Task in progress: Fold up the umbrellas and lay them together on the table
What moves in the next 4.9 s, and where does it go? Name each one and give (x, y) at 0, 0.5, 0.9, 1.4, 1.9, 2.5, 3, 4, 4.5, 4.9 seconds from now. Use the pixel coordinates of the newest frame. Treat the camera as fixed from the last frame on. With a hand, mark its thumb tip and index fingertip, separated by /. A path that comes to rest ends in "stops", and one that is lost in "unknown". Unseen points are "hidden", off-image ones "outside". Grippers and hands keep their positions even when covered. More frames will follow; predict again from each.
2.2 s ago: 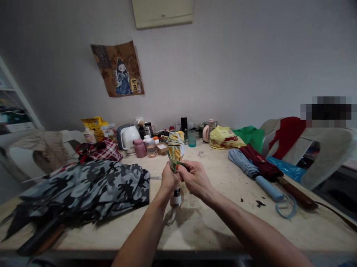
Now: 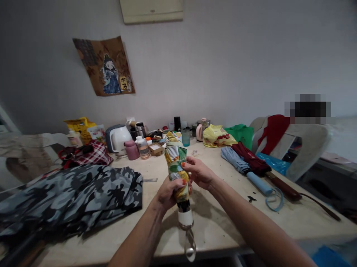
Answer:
yellow and green floral umbrella: (178, 172) (189, 172) (215, 160) (233, 169) stops
gray camouflage umbrella: (75, 197) (75, 197) (75, 197) (75, 197) (75, 197) (79, 203) (30, 102) (140, 123) (146, 153) (122, 191)
left hand: (185, 184)/(187, 179) (197, 188)/(196, 176) (201, 191)/(200, 181) (199, 193)/(201, 183) (104, 210)/(108, 193) (58, 236)/(57, 232) (96, 163)/(98, 164) (140, 148)/(144, 142) (88, 121)/(104, 112) (78, 100)/(79, 99)
right hand: (180, 165)/(181, 163) (180, 175)/(179, 169) (209, 158)/(209, 155) (212, 162)/(210, 156) (196, 169)/(193, 165) (195, 171)/(193, 168) (192, 170)/(191, 162) (188, 155)/(174, 136) (238, 117)/(234, 117) unknown

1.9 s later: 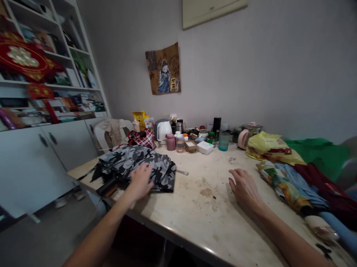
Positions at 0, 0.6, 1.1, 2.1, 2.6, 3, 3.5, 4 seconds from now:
gray camouflage umbrella: (139, 165) (139, 169) (140, 99) (196, 119) (190, 146) (167, 170) (175, 152) (193, 154)
left hand: (149, 180)/(152, 170) (124, 185)/(124, 182) (152, 145)/(153, 146) (186, 140)/(190, 136) (154, 113)/(163, 108) (149, 98)/(149, 97) (192, 100)/(190, 94) (205, 109)/(202, 102)
right hand: (232, 177)/(229, 172) (231, 179)/(229, 175) (228, 177)/(228, 168) (229, 158)/(218, 136) (318, 128)/(310, 126) unknown

